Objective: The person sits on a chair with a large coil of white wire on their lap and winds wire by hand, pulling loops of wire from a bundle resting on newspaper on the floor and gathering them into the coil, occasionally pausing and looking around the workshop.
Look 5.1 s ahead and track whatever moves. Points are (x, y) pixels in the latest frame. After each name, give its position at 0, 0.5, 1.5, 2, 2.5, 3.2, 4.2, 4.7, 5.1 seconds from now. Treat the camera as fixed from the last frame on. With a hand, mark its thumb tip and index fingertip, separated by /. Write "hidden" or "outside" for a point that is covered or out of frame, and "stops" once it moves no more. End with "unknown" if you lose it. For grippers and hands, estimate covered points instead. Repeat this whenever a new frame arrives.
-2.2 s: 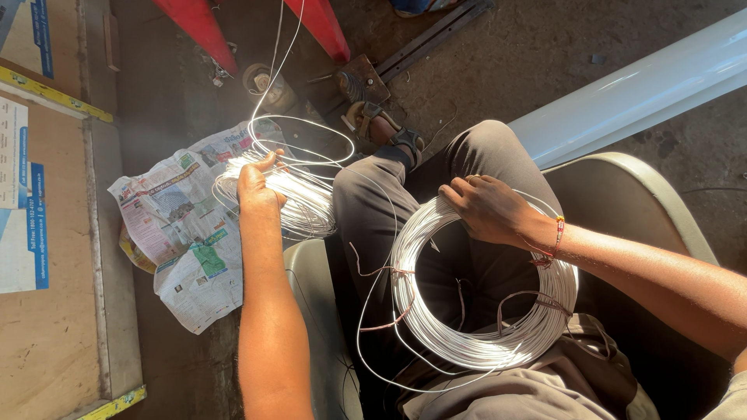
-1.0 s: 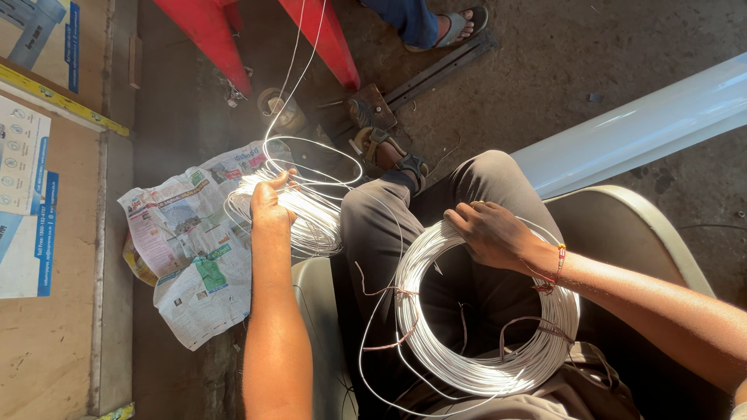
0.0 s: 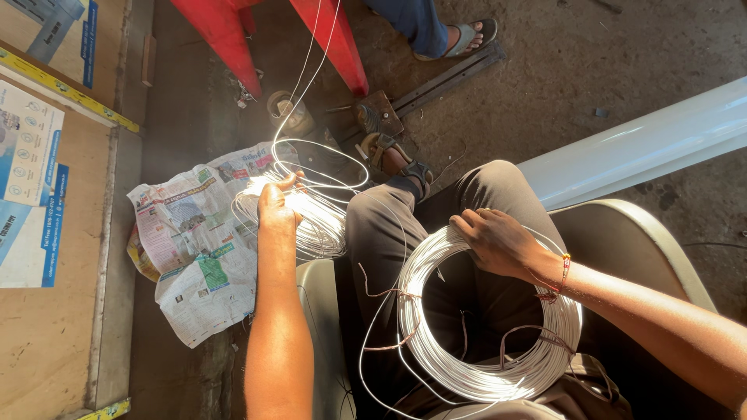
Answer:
loose bundle of white wire loops: (293, 216) (295, 216) (296, 214) (296, 212) (294, 209) (294, 209) (295, 208) (295, 206) (301, 203)
left hand: (293, 176)/(293, 172) (295, 174)/(298, 172) (298, 174)/(299, 172) (298, 172)/(299, 170) (296, 170)/(297, 168) (296, 170)/(297, 168) (295, 168)/(297, 166) (297, 164)/(298, 163) (303, 160)/(308, 159)

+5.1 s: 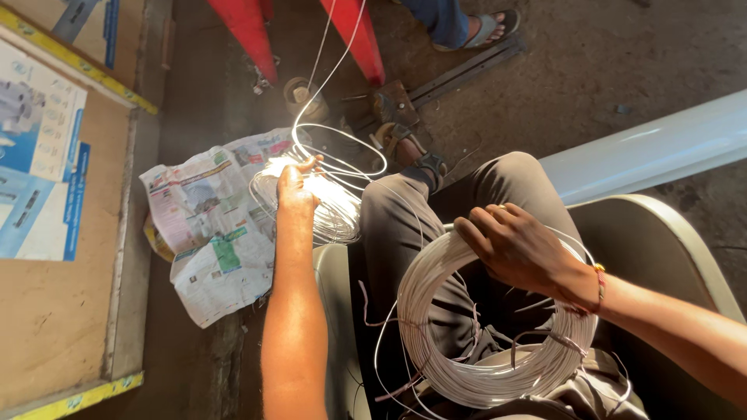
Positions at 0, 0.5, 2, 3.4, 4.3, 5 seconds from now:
large tied coil of white wire: (496, 316) (515, 301) stops
loose bundle of white wire loops: (308, 198) (317, 194) (368, 162) (374, 235) (375, 235) (368, 232)
left hand: (311, 155)/(316, 155) (315, 160)/(321, 158) (382, 131)/(390, 126) (419, 217)/(428, 203) (403, 214)/(408, 201) (385, 209)/(392, 197)
right hand: (479, 248)/(466, 223) (500, 237)/(493, 221) (503, 204)/(499, 169) (477, 236)/(453, 199) (548, 137)/(555, 132) (697, 48)/(714, 76)

